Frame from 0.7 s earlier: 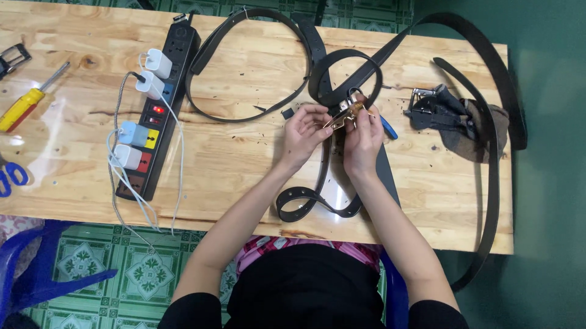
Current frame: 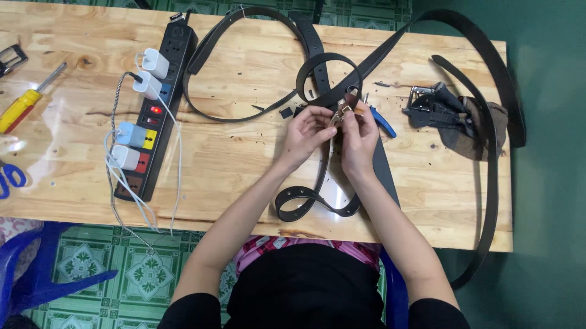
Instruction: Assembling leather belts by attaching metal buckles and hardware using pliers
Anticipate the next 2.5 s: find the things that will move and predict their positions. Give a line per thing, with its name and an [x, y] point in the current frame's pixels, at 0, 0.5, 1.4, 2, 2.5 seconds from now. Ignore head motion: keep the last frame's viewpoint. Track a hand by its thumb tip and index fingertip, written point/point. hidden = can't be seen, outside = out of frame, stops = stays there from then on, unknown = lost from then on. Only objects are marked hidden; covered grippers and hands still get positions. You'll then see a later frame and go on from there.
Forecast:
black leather belt with gold buckle: [342, 113] [335, 123] [333, 125] [325, 126] [325, 129]
left hand: [337, 130]/[330, 111] [324, 118]/[336, 99] [334, 130]/[333, 104] [319, 127]/[320, 94] [310, 111]/[318, 99]
right hand: [349, 113]/[349, 99] [345, 112]/[364, 88] [345, 113]/[342, 104] [308, 138]/[328, 103] [325, 141]/[321, 114]

